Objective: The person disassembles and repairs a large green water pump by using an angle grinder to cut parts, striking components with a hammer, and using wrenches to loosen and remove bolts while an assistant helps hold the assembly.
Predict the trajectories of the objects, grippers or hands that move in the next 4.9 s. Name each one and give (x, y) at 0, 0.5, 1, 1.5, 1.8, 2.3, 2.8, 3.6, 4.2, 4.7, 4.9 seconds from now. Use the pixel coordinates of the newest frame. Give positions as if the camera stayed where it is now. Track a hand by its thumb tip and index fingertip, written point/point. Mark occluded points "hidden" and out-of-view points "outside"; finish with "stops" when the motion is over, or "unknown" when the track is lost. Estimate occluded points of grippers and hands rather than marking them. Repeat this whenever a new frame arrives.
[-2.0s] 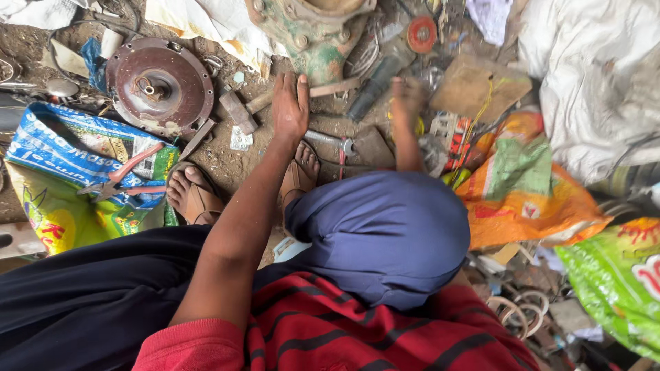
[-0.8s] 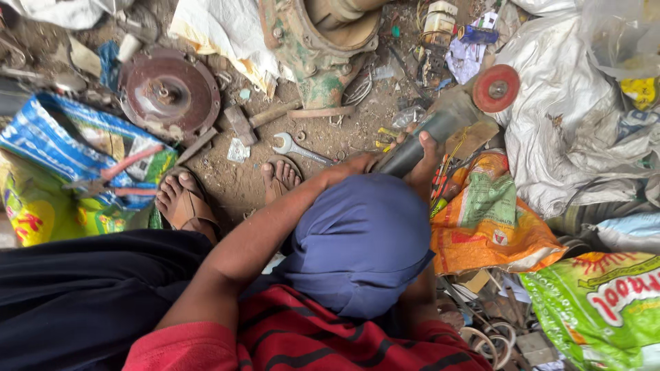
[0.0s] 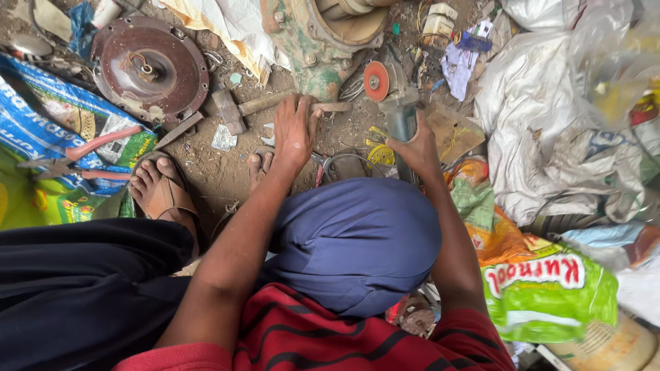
angle grinder with red disc: (398, 111) (393, 106) (393, 104) (393, 105) (394, 103) (393, 106) (391, 105) (390, 105) (388, 103) stops
right hand: (388, 141)/(406, 110) (383, 134)/(402, 101) (382, 131)/(409, 97) (383, 132)/(409, 97) (383, 131)/(414, 95) (380, 131)/(410, 98) (379, 131)/(410, 96) (376, 131)/(410, 97) (373, 129)/(412, 97) (369, 127)/(406, 97) (368, 126)/(404, 97)

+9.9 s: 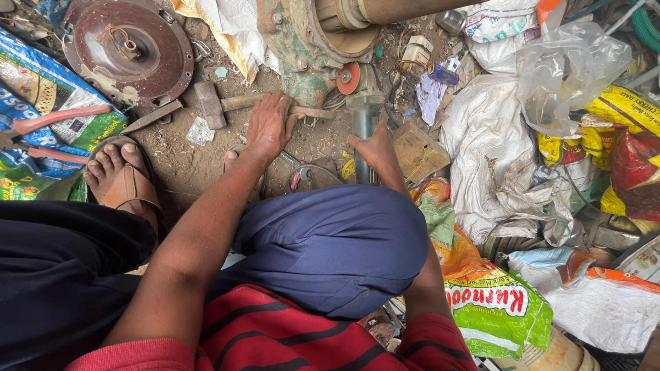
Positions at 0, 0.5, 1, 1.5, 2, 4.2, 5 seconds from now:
angle grinder with red disc: (364, 113) (364, 117) (368, 118) (383, 133) (427, 162) (329, 119) (392, 160)
left hand: (301, 116)/(289, 105) (301, 115)/(289, 103) (293, 116)/(289, 103) (294, 116)/(288, 102) (345, 191)/(365, 180) outside (326, 189)/(343, 183)
right hand: (351, 139)/(386, 110) (354, 142)/(389, 114) (352, 138)/(392, 113) (358, 153)/(376, 138) (361, 185)/(368, 173) (321, 156)/(344, 133) (372, 168)/(354, 163)

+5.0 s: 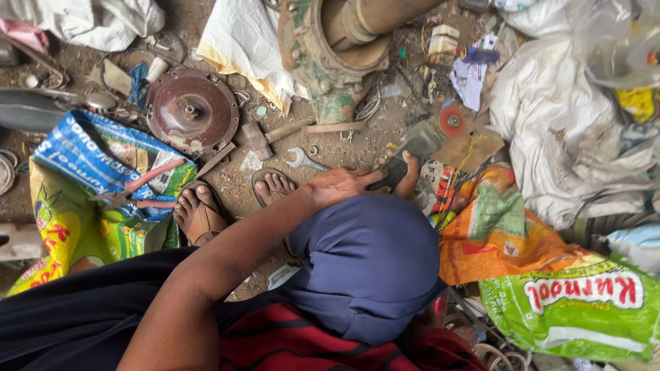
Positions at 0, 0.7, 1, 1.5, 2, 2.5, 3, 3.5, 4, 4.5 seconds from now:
angle grinder with red disc: (415, 150) (404, 154) (400, 129) (383, 115) (389, 123) (393, 114) stops
wooden-handled hammer: (270, 137) (270, 137) (270, 137) (270, 137) (270, 137) (270, 137) (270, 137) (270, 137) (270, 137) (247, 142)
flat metal chisel: (216, 160) (216, 160) (216, 160) (216, 160) (216, 160) (238, 145) (262, 128) (272, 110) (223, 106) (227, 86)
left hand: (367, 196)/(385, 186) (313, 187)/(324, 173) (267, 158)/(263, 126) (257, 152)/(258, 125) (231, 160)/(238, 131) (226, 157)/(241, 129) (259, 122)/(254, 110) (244, 82)/(247, 77) (207, 86)/(212, 89) (209, 70)/(212, 74)
right hand: (409, 165)/(392, 164) (398, 146)/(402, 142) (390, 124)/(396, 124) (374, 111)/(380, 115) (369, 125)/(391, 126) (360, 135)/(386, 132) (343, 161)/(352, 151) (319, 175)/(322, 166) (275, 150)/(278, 137) (244, 153)/(241, 144)

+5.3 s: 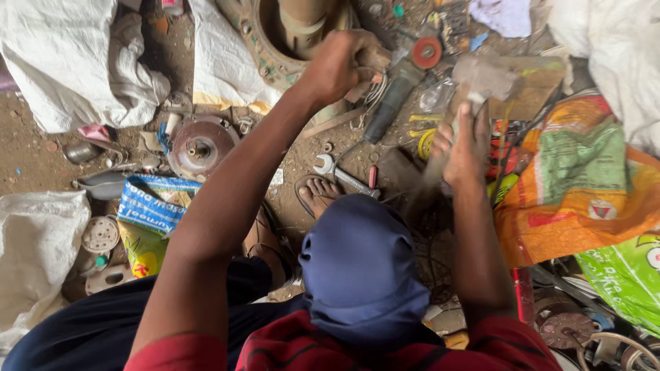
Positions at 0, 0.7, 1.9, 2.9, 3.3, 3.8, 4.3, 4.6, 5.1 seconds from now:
wooden-handled hammer: (466, 105) (438, 107) (463, 39) (462, 35) (477, 34) (460, 39) (422, 56) (453, 47) (457, 50)
flat metal chisel: (373, 60) (379, 37) stops
left hand: (376, 77)/(375, 50) (376, 57)/(372, 45) (369, 62)/(367, 41) (371, 58)/(368, 42) (367, 59)/(363, 48) (373, 57)/(366, 44) (371, 59)/(368, 44) (369, 58)/(365, 43) (369, 59)/(366, 37)
right hand: (463, 116)/(456, 113) (425, 120)/(428, 109) (454, 40)/(448, 45) (460, 28)/(454, 38) (478, 19)/(474, 32) (457, 38)/(448, 42) (427, 61)/(424, 62) (449, 39)/(441, 51) (452, 26)/(450, 33)

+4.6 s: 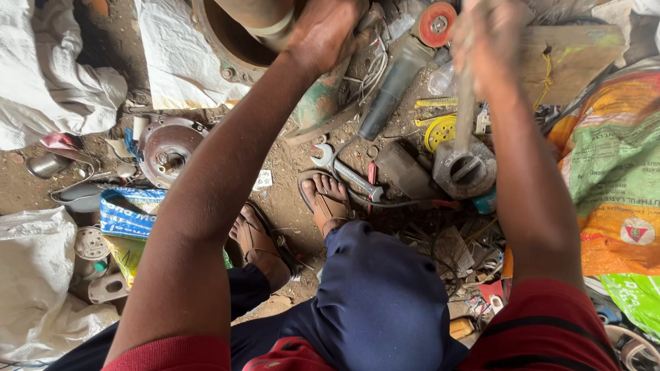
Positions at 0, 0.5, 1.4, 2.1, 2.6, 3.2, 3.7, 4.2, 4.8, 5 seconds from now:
wooden-handled hammer: (472, 21) (477, 23) (417, 156) (299, 207) (341, 192) (258, 211) (258, 211) (264, 207) (265, 205) (253, 188)
flat metal chisel: (371, 16) (369, 19) (351, 105) (186, 230) (185, 184) (196, 199) (203, 197) (206, 196) (213, 214) hidden
left hand: (363, 39)/(357, 18) (362, 39)/(358, 11) (354, 107)/(350, 79) (205, 217)/(195, 204) (195, 200)/(185, 175) (205, 211)/(197, 187) (210, 211)/(204, 185) (210, 210)/(207, 186) (213, 228)/(212, 188) (226, 243)/(251, 204)
right hand: (467, 6)/(455, 22) outside (414, 163)/(413, 158) (306, 220)/(314, 209) (340, 201)/(339, 189) (290, 178)/(291, 179) (312, 89)/(321, 89) (356, 177)/(355, 172) (307, 231)/(301, 209) (307, 221)/(303, 209)

